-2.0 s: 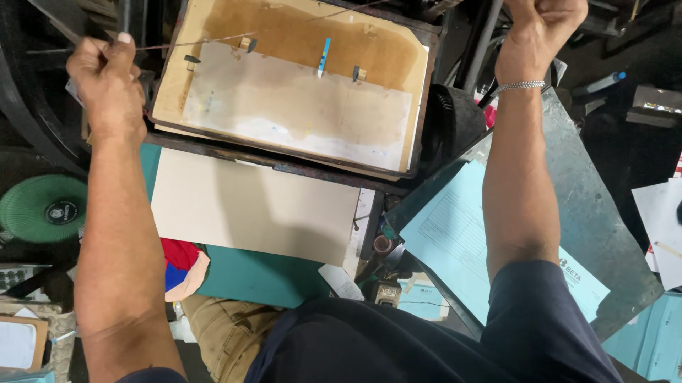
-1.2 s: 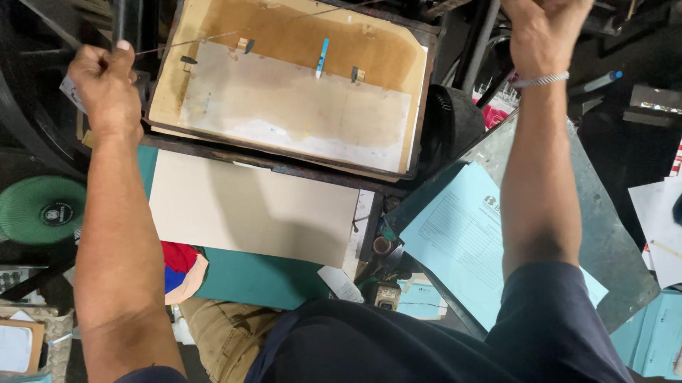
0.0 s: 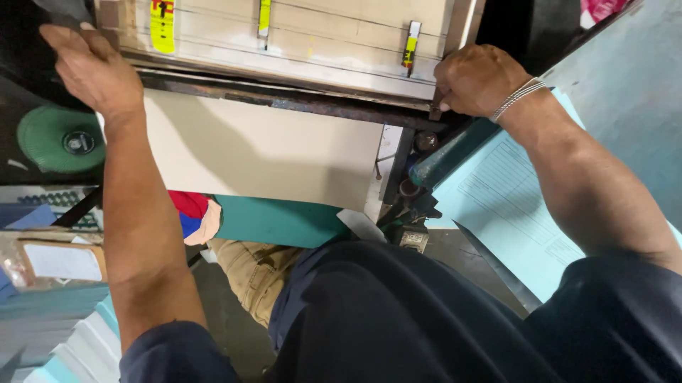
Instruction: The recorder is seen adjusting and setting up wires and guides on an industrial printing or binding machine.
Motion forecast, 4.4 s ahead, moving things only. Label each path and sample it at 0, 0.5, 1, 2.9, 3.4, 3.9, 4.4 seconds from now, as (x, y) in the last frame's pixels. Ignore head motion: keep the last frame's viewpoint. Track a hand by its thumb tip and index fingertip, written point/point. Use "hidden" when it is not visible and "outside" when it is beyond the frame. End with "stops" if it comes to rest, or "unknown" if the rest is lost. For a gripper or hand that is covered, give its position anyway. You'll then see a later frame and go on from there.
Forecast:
thin brown string: (266, 66) (284, 69) (284, 63) outside outside outside outside
metal gripper frame with strings and yellow tabs: (275, 23) (286, 14) (288, 16) hidden hidden hidden hidden
left hand: (86, 38)/(75, 35) (106, 35)/(84, 30) (105, 35)/(65, 23) (220, 119)/(219, 141) (284, 119)/(277, 142) stops

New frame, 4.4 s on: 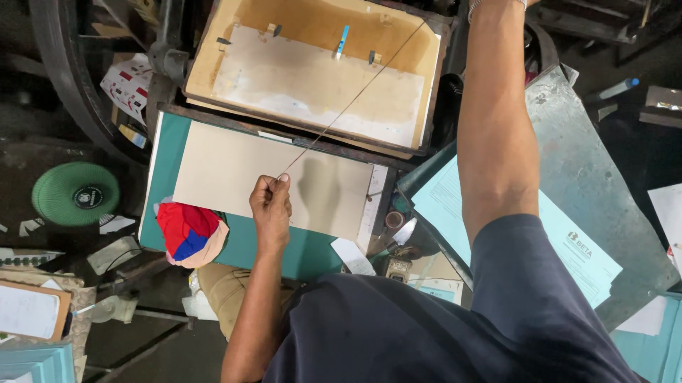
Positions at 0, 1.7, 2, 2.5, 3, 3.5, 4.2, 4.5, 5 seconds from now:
thin brown string: (358, 96) (334, 42) (329, 43) (320, 15) (338, 50) (301, 104) (301, 111) stops
left hand: (284, 175)/(275, 194) (229, 94)/(224, 115) (220, 95)/(214, 119) (177, 56)/(167, 82) (188, 62)/(177, 80) (168, 78)/(161, 85) (178, 74)/(176, 81) (174, 80)/(169, 89) (180, 84)/(174, 90)
right hand: (544, 37)/(535, 62) outside outside outside (520, 30)/(518, 36) (430, 116)/(421, 109) (422, 121)/(422, 115) (421, 119)/(420, 113) (423, 125)/(422, 120)

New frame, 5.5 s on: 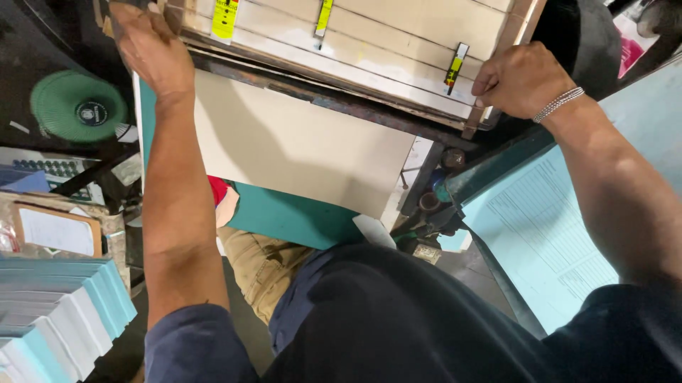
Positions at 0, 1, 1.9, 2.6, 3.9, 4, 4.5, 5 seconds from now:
metal gripper frame with strings and yellow tabs: (336, 19) (333, 14) (338, 15) (343, 17) (340, 35) (340, 36) (326, 36) (293, 22)
left hand: (154, 20)/(136, 4) (154, 13)/(148, 19) (148, 11)/(133, 6) (157, 15)/(142, 7) (186, 27)/(158, 36) (185, 26)/(156, 34) (149, 14)/(130, 22) outside
right hand: (478, 100)/(479, 89) (479, 101)/(482, 92) (487, 100)/(486, 89) (493, 98)/(492, 87) (180, 46)/(157, 22) (180, 45)/(163, 22) (162, 32)/(149, 21) outside

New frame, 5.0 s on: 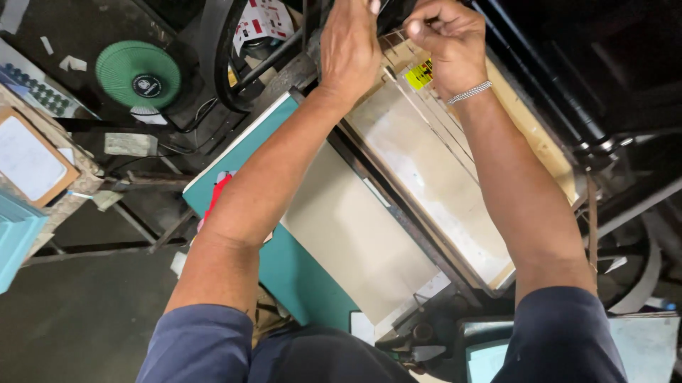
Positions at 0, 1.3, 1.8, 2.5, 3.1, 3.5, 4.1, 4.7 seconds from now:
metal gripper frame with strings and yellow tabs: (492, 144) (539, 75) (529, 83) (465, 123) (465, 129) (464, 127) (489, 136) (518, 134)
left hand: (374, 6)/outside outside outside/(463, 7) (379, 68)/(381, 72) (365, 68)/(368, 65) (373, 40)/(374, 36) (383, 46)/(385, 46) (430, 17)/(415, 19)
right hand: (408, 28)/(412, 24) outside (496, 9)/outside (387, 70)/(383, 58) (389, 61)/(386, 54) (395, 44)/(390, 35) (421, 43)/(422, 40) outside

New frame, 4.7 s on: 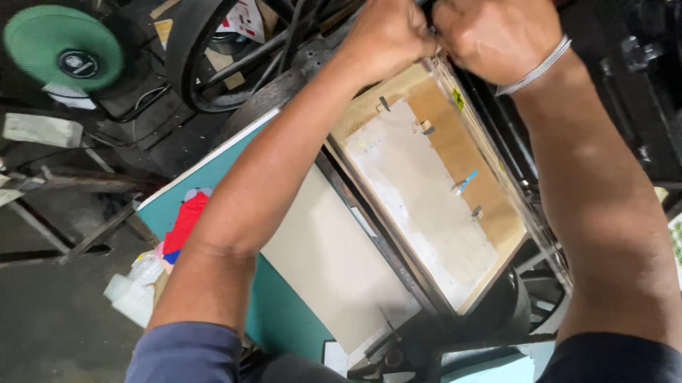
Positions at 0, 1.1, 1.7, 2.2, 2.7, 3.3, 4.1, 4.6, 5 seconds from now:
metal gripper frame with strings and yellow tabs: (499, 170) (517, 127) (547, 144) (551, 144) (551, 147) (564, 130) (566, 132) (561, 144) (559, 136)
left hand: (431, 50)/(416, 48) outside (500, 42)/(510, 53) (517, 41)/(525, 48) (515, 60)/(524, 66) outside (528, 0)/outside outside outside
right hand: (451, 32)/(457, 25) (509, 31)/(514, 14) (510, 34)/(522, 26) (515, 24)/(519, 24) (512, 30)/(517, 31) (558, 9)/(560, 10) (574, 15)/(570, 23) outside outside

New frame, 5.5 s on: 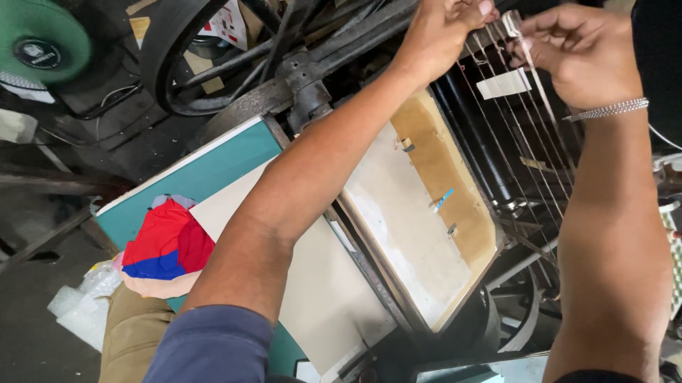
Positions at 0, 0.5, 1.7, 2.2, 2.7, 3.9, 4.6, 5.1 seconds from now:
metal gripper frame with strings and yellow tabs: (530, 147) (534, 152) (536, 142) (555, 133) (544, 141) (543, 158) (547, 152) (550, 147)
left hand: (486, 2)/(489, 4) (477, 36)/(476, 34) unknown
right hand: (519, 43)/(520, 30) (509, 40)/(516, 25) (520, 19)/(517, 12) outside/(560, 11) (541, 22)/(541, 23) (556, 27)/(562, 31) (537, 19)/(545, 30) (540, 11)/(538, 27)

